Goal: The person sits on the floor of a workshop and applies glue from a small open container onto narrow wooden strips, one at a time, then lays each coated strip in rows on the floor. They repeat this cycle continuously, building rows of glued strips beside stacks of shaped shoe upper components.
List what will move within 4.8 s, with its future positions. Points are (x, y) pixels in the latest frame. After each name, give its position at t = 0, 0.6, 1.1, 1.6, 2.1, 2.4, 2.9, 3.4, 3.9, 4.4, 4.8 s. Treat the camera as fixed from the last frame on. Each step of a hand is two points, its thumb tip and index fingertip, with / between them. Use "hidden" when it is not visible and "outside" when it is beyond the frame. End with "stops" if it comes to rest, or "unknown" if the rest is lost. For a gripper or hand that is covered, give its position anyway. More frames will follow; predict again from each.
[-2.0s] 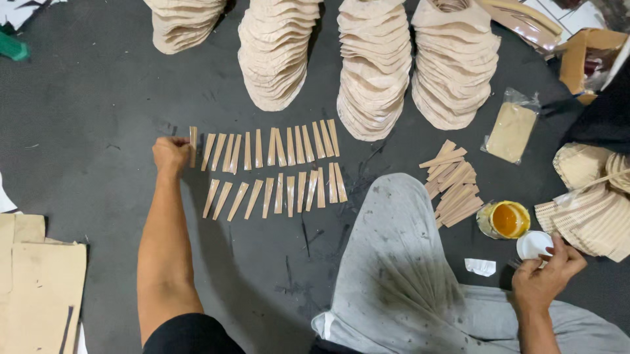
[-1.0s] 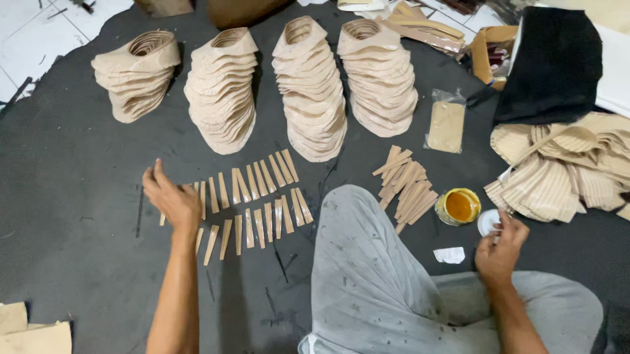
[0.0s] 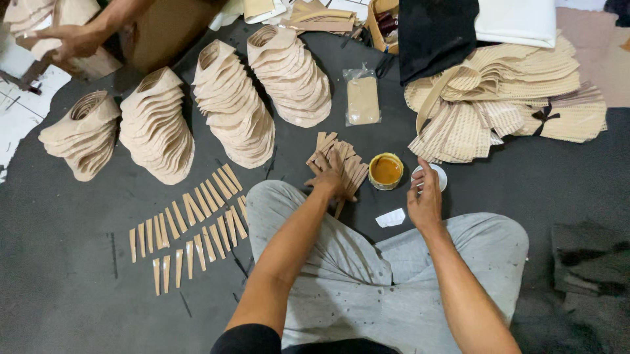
narrow tapered tan strip: hidden hidden hidden (397, 188) (387, 180) (380, 166) (366, 167) (366, 171) (371, 185) (367, 182) (359, 174)
left hand: (353, 197)/(331, 153) (344, 158)/(336, 159) (344, 143)/(338, 145) (379, 191)/(384, 186) (379, 180)/(379, 168) (377, 182)/(379, 178) (360, 173)/(363, 165) (361, 180)/(363, 163) (367, 194)/(371, 166) (361, 187)/(367, 166) (353, 183)/(356, 160)
right hand: (415, 188)/(421, 158) (422, 190)/(426, 162) (423, 190)/(428, 162) (417, 187)/(426, 163) (400, 190)/(414, 163) (385, 183)/(406, 157) (404, 192)/(391, 177) (407, 192)/(396, 184) (395, 186)/(370, 159) (395, 195)/(366, 174) (396, 206)/(366, 190)

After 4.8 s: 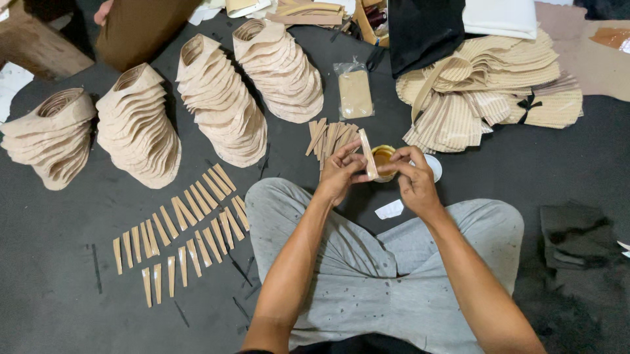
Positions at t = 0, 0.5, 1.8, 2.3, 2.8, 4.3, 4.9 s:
narrow tapered tan strip: (367, 154) (376, 164) (362, 158) (368, 160) (381, 175) (176, 195) (115, 315)
left hand: (363, 162)/(363, 142) (371, 169)/(372, 150) (356, 161)/(357, 151) (363, 164)/(361, 146) (373, 178)/(377, 154) (177, 200)/(171, 190) (114, 314)/(112, 304)
right hand: (405, 178)/(381, 165) (402, 169)/(377, 154) (396, 186)/(375, 177) (400, 179)/(379, 170) (405, 166)/(379, 149) (432, 188)/(426, 160) (436, 196)/(428, 169)

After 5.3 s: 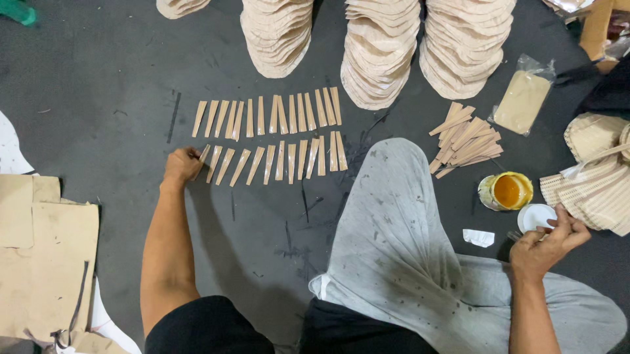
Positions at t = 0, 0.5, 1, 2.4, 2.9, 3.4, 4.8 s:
narrow tapered tan strip: (201, 162) (206, 157) (232, 189) stops
narrow tapered tan strip: hidden hidden hidden (499, 176) (505, 181) (520, 187) (523, 189)
left hand: (203, 151)/(199, 152) (206, 154)/(194, 143) (494, 123)/(506, 114) (500, 175)/(502, 160) (498, 181)/(502, 175) (511, 191)/(518, 178) (515, 192)/(523, 174)
right hand: (543, 239)/(558, 211) (552, 240)/(573, 214) (545, 238)/(567, 209) (540, 232)/(568, 206) (525, 220)/(519, 197) (542, 230)/(534, 216) (545, 233)/(543, 206)

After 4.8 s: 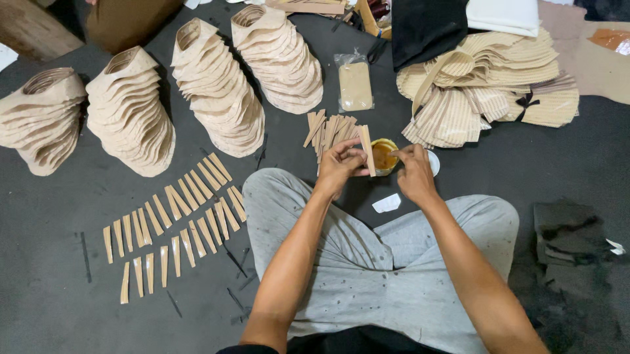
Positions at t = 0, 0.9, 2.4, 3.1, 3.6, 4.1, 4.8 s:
narrow tapered tan strip: (367, 150) (372, 158) (372, 159) (368, 157) (378, 170) (362, 151) (226, 145)
left hand: (362, 156)/(362, 141) (367, 163)/(366, 142) (364, 160)/(369, 146) (361, 157)/(363, 142) (373, 169)/(378, 151) (356, 154)/(357, 137) (221, 154)/(219, 148)
right hand: (406, 170)/(391, 153) (408, 169)/(390, 146) (399, 171)/(374, 152) (401, 179)/(375, 166) (412, 158)/(385, 133) (396, 178)/(371, 175) (419, 176)/(410, 150)

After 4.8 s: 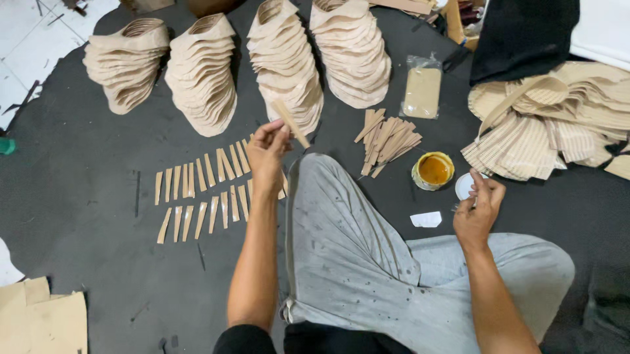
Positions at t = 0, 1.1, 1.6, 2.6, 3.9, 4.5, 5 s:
narrow tapered tan strip: (290, 123) (152, 231) stops
left hand: (284, 131)/(283, 125) (143, 231)/(143, 226) (268, 138)/(273, 120) (391, 118)/(385, 119) (412, 174)/(415, 157) (419, 178)/(424, 158) (412, 167)/(415, 149)
right hand: (474, 199)/(473, 170) (476, 199)/(467, 179) (461, 197)/(457, 170) (463, 195)/(465, 168) (455, 190)/(449, 182) (454, 187)/(437, 157) (457, 205)/(436, 188)

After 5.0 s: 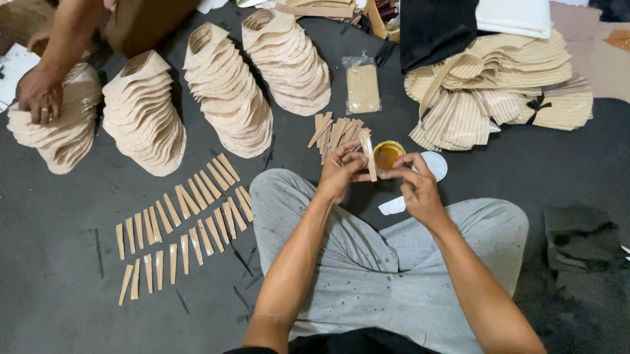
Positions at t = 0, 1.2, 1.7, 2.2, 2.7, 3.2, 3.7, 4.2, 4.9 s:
narrow tapered tan strip: (368, 156) (367, 155) (376, 162) (376, 164) (361, 154) (211, 179) (243, 260) stops
left hand: (363, 159)/(362, 142) (362, 158)/(361, 144) (367, 164)/(373, 149) (370, 167)/(374, 151) (356, 156)/(357, 145) (208, 187)/(206, 182) (237, 260)/(237, 258) (214, 260)/(214, 248) (330, 124)/(330, 121)
right hand: (406, 184)/(383, 174) (398, 184)/(377, 177) (402, 170)/(376, 155) (407, 166)/(383, 143) (400, 182)/(380, 179) (421, 179)/(406, 159) (415, 183)/(401, 165) (415, 181)/(403, 161) (409, 175)/(404, 147)

